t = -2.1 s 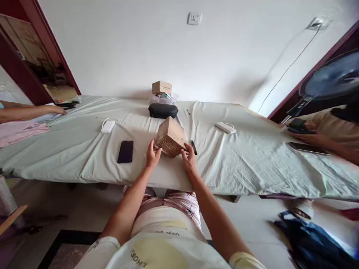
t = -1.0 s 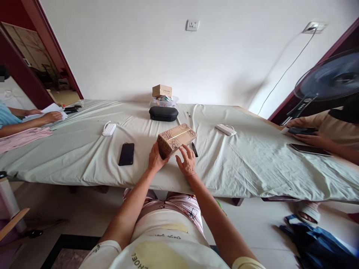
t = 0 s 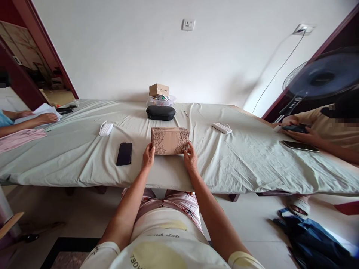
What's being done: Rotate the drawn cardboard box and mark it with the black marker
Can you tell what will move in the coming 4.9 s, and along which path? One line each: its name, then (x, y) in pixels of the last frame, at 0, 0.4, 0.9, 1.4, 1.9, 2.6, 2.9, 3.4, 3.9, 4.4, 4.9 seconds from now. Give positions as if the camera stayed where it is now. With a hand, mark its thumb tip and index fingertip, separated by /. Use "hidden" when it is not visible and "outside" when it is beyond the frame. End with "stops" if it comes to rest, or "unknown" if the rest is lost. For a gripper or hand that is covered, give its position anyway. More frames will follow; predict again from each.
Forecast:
left hand: (153, 147)/(154, 143) (148, 145)/(152, 147) (154, 147)/(152, 145) (157, 152)/(151, 144) (157, 150)/(152, 142) (153, 152)/(153, 148) (153, 150)/(153, 148) (164, 153)/(148, 140) (157, 147)/(147, 142) (152, 147)/(150, 146) (157, 154)/(150, 145)
right hand: (185, 151)/(188, 142) (187, 149)/(190, 142) (183, 151)/(184, 145) (180, 155)/(186, 143) (188, 150)/(193, 143) (180, 153)/(187, 142) (179, 152)/(186, 143) (174, 152)/(187, 142) (182, 149)/(184, 144) (184, 149)/(183, 148) (174, 154)/(182, 147)

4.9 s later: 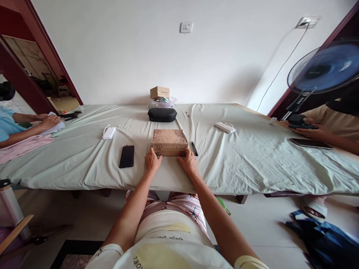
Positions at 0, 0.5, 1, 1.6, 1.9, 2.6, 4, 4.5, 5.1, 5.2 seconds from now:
left hand: (159, 156)/(153, 147) (166, 155)/(150, 143) (157, 149)/(151, 144) (159, 151)/(153, 142) (156, 150)/(154, 146) (164, 155)/(152, 144) (154, 148)/(140, 143) (167, 154)/(161, 146) (162, 153)/(156, 145) (162, 152)/(153, 145)
right hand: (177, 156)/(185, 148) (176, 153)/(189, 145) (186, 152)/(189, 144) (191, 151)/(195, 145) (186, 152)/(190, 143) (177, 155)/(189, 143) (180, 153)/(181, 158) (178, 153)/(177, 158) stops

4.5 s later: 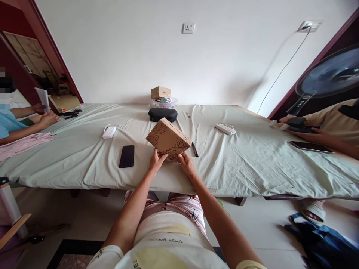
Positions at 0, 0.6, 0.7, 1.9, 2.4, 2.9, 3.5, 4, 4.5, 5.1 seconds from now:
left hand: (167, 154)/(161, 146) (162, 153)/(156, 146) (162, 153)/(154, 145) (159, 148)/(155, 142) (162, 151)/(154, 143) (172, 161)/(156, 143) (161, 150)/(156, 143) (158, 150)/(157, 143) (160, 150)/(155, 141) (159, 151)/(152, 141)
right hand: (178, 154)/(177, 159) (176, 155)/(177, 161) (176, 155)/(177, 161) (183, 152)/(185, 147) (174, 159)/(175, 159) (174, 159)/(175, 161) (176, 157)/(176, 159) (184, 152)/(199, 142) (194, 150)/(195, 147) (182, 156)/(181, 156)

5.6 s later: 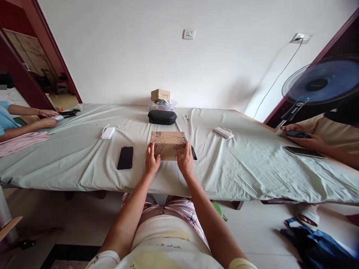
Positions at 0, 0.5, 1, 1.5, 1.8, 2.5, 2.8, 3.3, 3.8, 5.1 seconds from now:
right hand: (179, 153)/(186, 141) (178, 161)/(184, 151) (181, 155)/(190, 149) (155, 155)/(155, 144) (174, 152)/(175, 142) (180, 160)/(184, 150) (180, 160)/(184, 151) (180, 160)/(184, 151) (179, 155)/(184, 158) (177, 157)/(184, 156)

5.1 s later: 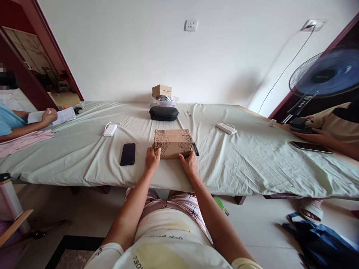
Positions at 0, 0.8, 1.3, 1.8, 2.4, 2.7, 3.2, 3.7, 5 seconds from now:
black marker: (196, 149) hidden hidden hidden (160, 155) (170, 155) (165, 156) (160, 157) (191, 145)
left hand: (158, 149)/(156, 144) (163, 152)/(156, 143) (163, 153)/(156, 142) (163, 155)/(156, 143) (161, 155)/(157, 144) (163, 155)/(158, 144) (162, 155)/(158, 144) (160, 155)/(157, 143) (158, 155)/(153, 143)
right hand: (179, 153)/(186, 152) (193, 151)/(191, 148) (191, 149)/(191, 147) unknown

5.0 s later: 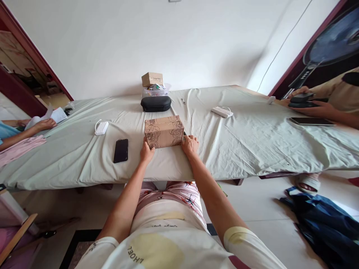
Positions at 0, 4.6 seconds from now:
right hand: (183, 140)/(182, 138) (189, 135)/(188, 135)

